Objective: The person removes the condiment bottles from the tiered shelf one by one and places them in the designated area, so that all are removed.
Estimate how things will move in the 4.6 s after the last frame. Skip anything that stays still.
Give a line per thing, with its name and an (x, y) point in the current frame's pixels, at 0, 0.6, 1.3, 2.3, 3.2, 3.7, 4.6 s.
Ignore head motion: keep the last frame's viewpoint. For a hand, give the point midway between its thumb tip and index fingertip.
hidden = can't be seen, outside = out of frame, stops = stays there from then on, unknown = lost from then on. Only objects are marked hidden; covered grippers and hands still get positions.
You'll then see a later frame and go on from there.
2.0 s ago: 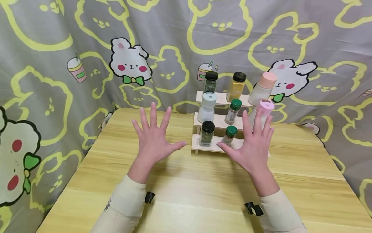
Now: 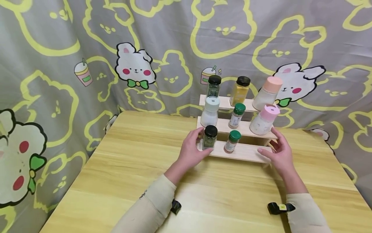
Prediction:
black-capped square glass spice jar: (209, 137) (210, 138) (210, 137) (203, 133) (185, 125) (179, 122) (176, 122)
left hand: (209, 139) (211, 139) (211, 139) (205, 134) (188, 126) (181, 124) (177, 123)

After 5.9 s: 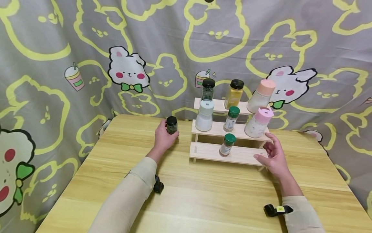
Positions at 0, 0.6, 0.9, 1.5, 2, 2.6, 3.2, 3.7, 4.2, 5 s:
left hand: (174, 127) (173, 127) (172, 127) (170, 118) (182, 113) (204, 120) (221, 132) (227, 139) (229, 142) (230, 143)

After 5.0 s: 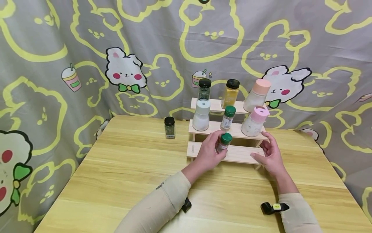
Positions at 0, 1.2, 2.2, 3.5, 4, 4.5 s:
small green-capped bottle of reddish spice: (224, 142) (221, 137) (188, 122) (159, 123) (154, 123) (152, 125)
left hand: (227, 142) (223, 137) (189, 120) (158, 121) (154, 121) (152, 123)

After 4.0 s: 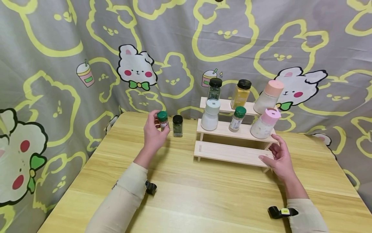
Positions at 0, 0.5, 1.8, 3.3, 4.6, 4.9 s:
left hand: (163, 119) (161, 121) (159, 122) (164, 112) (196, 108) (201, 110)

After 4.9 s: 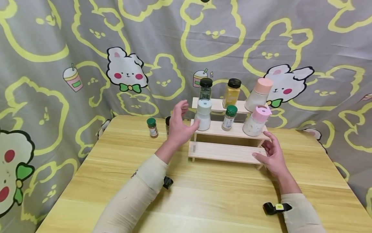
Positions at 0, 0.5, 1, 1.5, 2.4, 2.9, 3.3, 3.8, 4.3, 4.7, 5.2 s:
white shaker with pale blue cap: (203, 115) (203, 115) (203, 115) (203, 115) (203, 114) (198, 111) (190, 107) (178, 103) (164, 101) (154, 100) (140, 101)
left hand: (193, 110) (199, 115) (202, 117) (203, 117) (203, 118) (197, 115) (189, 110) (178, 106) (163, 104) (154, 104) (140, 104)

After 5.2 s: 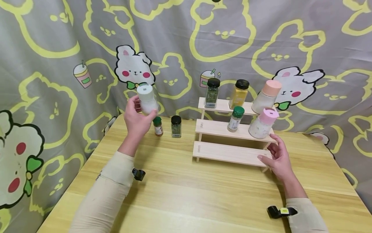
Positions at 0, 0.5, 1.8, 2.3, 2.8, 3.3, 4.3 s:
white shaker with pale blue cap: (148, 100) (140, 104) (137, 118) (138, 120) stops
left hand: (147, 102) (139, 106) (136, 121) (137, 124) (137, 125) (138, 126) (133, 112)

